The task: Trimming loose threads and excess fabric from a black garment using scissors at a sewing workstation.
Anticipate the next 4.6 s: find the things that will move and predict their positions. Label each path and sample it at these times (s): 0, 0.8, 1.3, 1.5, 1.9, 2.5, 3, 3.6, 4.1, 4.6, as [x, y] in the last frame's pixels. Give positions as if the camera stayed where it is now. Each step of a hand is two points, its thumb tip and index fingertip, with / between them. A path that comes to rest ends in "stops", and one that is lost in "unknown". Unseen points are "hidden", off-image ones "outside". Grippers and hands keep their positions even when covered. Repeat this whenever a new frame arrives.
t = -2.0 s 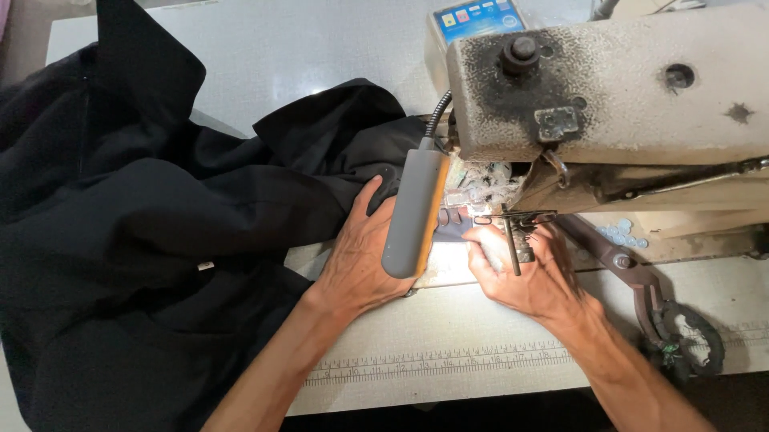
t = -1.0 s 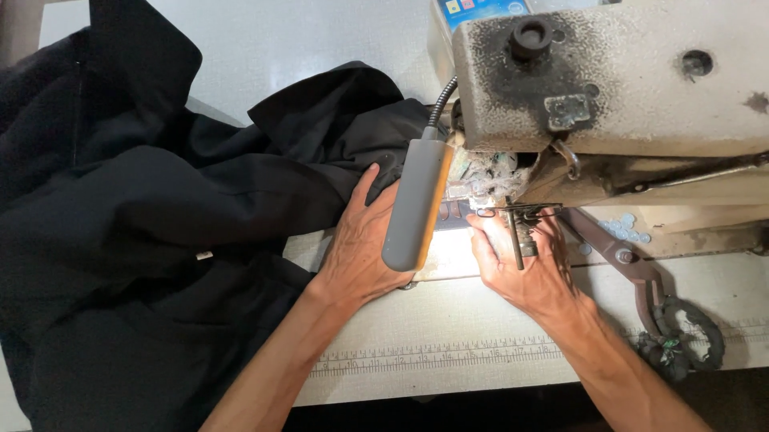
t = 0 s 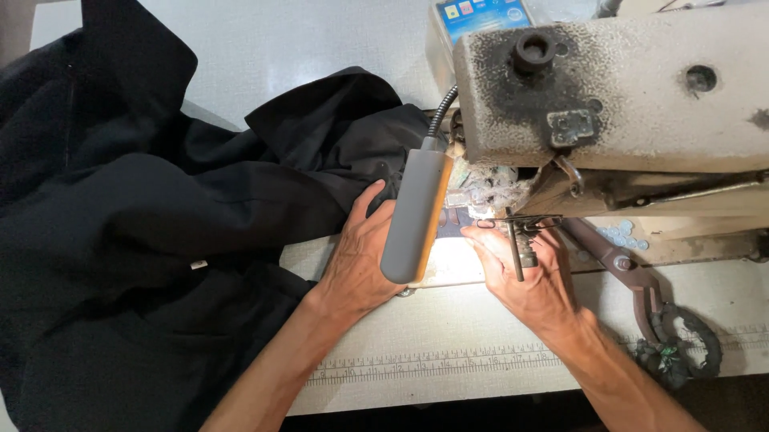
left hand: [420, 248]/[422, 231] [420, 249]/[423, 229] [429, 247]/[426, 221] [431, 248]/[427, 220] [433, 245]/[426, 214] [434, 242]/[426, 210] [433, 235]/[428, 204] [434, 231]/[426, 211] [433, 231]/[425, 218] [432, 230]/[426, 218]
right hand: [474, 245]/[467, 241] [472, 242]/[464, 239] [470, 239]/[464, 236] [471, 237]/[464, 233] [474, 236]/[465, 231] [473, 234]/[472, 225] [468, 231]/[468, 225] [464, 228]/[465, 222] [460, 226]/[454, 219] [460, 224]/[454, 215]

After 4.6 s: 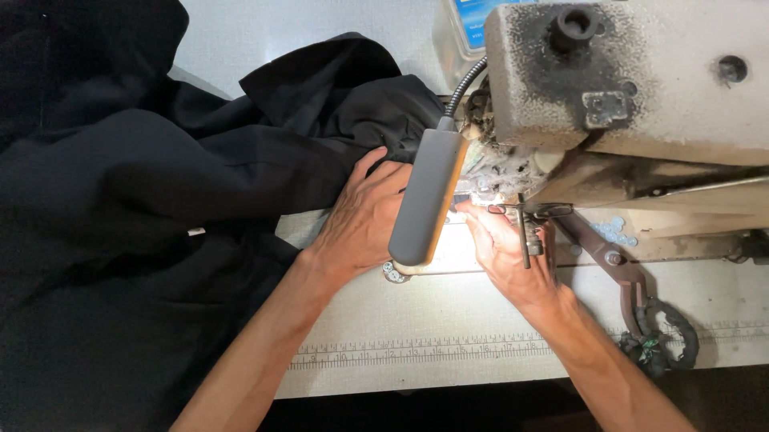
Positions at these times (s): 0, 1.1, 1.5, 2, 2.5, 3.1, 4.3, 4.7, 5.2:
left hand: [433, 218]/[427, 205] [434, 227]/[426, 204] [434, 232]/[424, 203] [430, 234]/[420, 206] [423, 235]/[419, 208] [417, 240]/[416, 214] [410, 236]/[415, 227] [408, 236]/[416, 229] [415, 242]/[420, 227]
right hand: [462, 212]/[457, 203] [470, 226]/[462, 217] [469, 223]/[463, 215] [470, 225]/[461, 216] [471, 222]/[463, 214] [473, 225]/[465, 220] [472, 230]/[465, 227] [474, 233]/[466, 229] [476, 239]/[472, 233]

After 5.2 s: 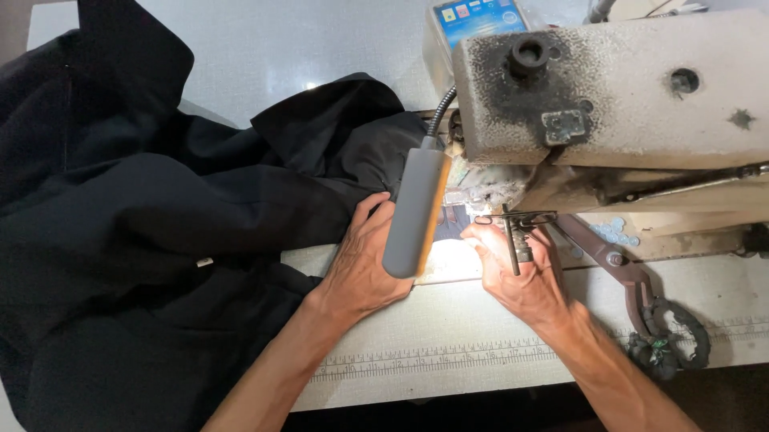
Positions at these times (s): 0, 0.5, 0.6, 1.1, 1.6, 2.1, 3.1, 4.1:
left hand: [415, 253]/[419, 239] [431, 246]/[426, 234] [424, 249]/[424, 236] [406, 252]/[413, 237] [408, 249]/[413, 230] [416, 247]/[419, 223] [424, 239]/[418, 217] [409, 223]/[413, 226]
right hand: [474, 247]/[469, 241] [473, 241]/[474, 232] [472, 244]/[474, 235] [474, 243]/[469, 238] [469, 236]/[462, 230] [467, 231]/[463, 223] [466, 230]/[457, 223] [484, 234]/[477, 224]

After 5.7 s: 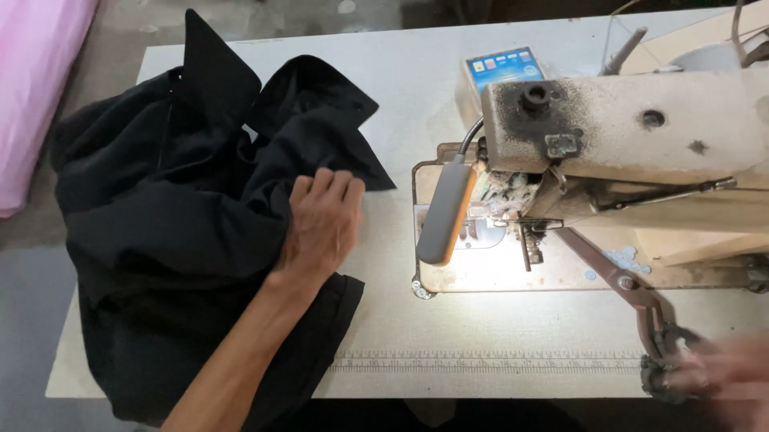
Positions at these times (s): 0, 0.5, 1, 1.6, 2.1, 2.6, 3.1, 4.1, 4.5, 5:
black shirt: [204, 228] [213, 224] [216, 224] [216, 229] [224, 250] [226, 245] [232, 243] stops
large tailor's scissors: [645, 302] [645, 302] [645, 302] [645, 302] [645, 302] [645, 302] [645, 302] [678, 345] [504, 403] [489, 379]
left hand: [352, 190]/[357, 190] [364, 212]/[366, 209] [383, 204]/[377, 214] [363, 208]/[368, 197] [418, 343]/[401, 313] [420, 315]/[420, 295] [425, 298]/[426, 298] [432, 294]/[432, 286] stops

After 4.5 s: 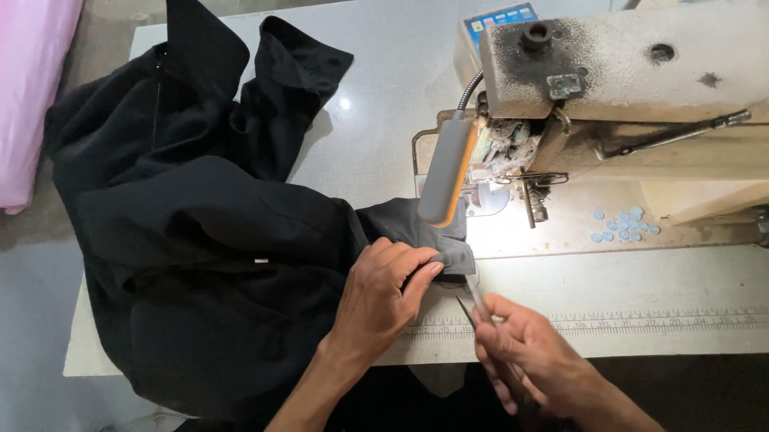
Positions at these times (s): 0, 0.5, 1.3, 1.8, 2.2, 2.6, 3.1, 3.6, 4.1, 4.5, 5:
black shirt: [231, 222] [229, 223] [230, 221] [230, 221] [221, 215] [218, 225] [196, 240] [193, 256] [213, 248] [220, 242] [228, 236]
large tailor's scissors: [511, 372] [493, 349] [499, 352] [497, 352] [490, 363] [478, 372] [442, 359] [416, 308] [444, 356] [445, 357] [454, 355]
left hand: [438, 266]/[434, 259] [435, 266]/[432, 258] [423, 267]/[439, 267] [430, 267]/[441, 264] [389, 235]/[388, 228] [382, 263]/[380, 247] [362, 285]/[347, 291] [356, 303]/[346, 287] [365, 280]/[373, 278] [387, 281]/[392, 277] [403, 275]/[407, 262]
right hand: [478, 328]/[475, 335] [473, 289]/[457, 317] [471, 288]/[464, 325] [470, 287]/[464, 324] [485, 311]/[472, 345] [458, 328]/[451, 344] [437, 334]/[421, 344] [404, 295]/[388, 283] [430, 313]/[421, 341] [432, 311]/[417, 343] [442, 303]/[427, 334]

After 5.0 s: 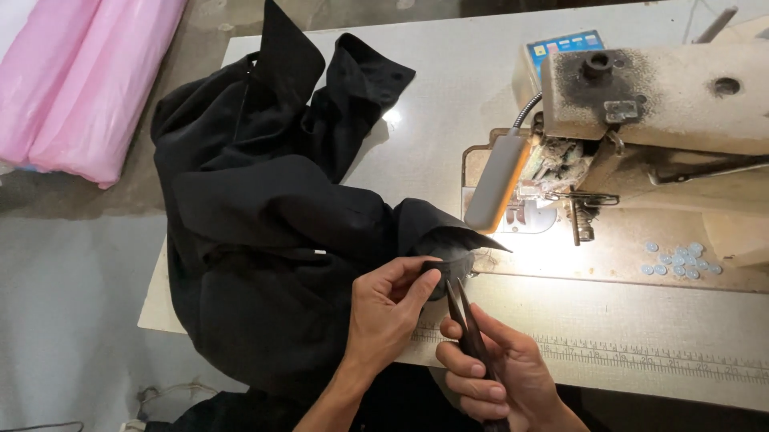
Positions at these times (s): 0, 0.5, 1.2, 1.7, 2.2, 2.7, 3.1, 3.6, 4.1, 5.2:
large tailor's scissors: [478, 358] [476, 347] [534, 358] [532, 361] [542, 358] [525, 373] [523, 368] [525, 371] stops
left hand: [437, 273]/[442, 263] [444, 296]/[448, 260] [476, 312]/[462, 278] [500, 317]/[492, 285] [492, 299]/[490, 294] [494, 293]/[489, 279] [491, 292]/[488, 280] [475, 282]/[485, 293] [470, 285]/[487, 289] [485, 298]/[478, 294]
right hand: [471, 308]/[454, 334] [474, 311]/[456, 334] [504, 315]/[507, 334] [518, 308]/[530, 328] [572, 292]/[520, 300] [522, 326]/[492, 342] [518, 320]/[495, 340] [518, 319]/[495, 345] [512, 319]/[495, 348] [512, 323]/[501, 353]

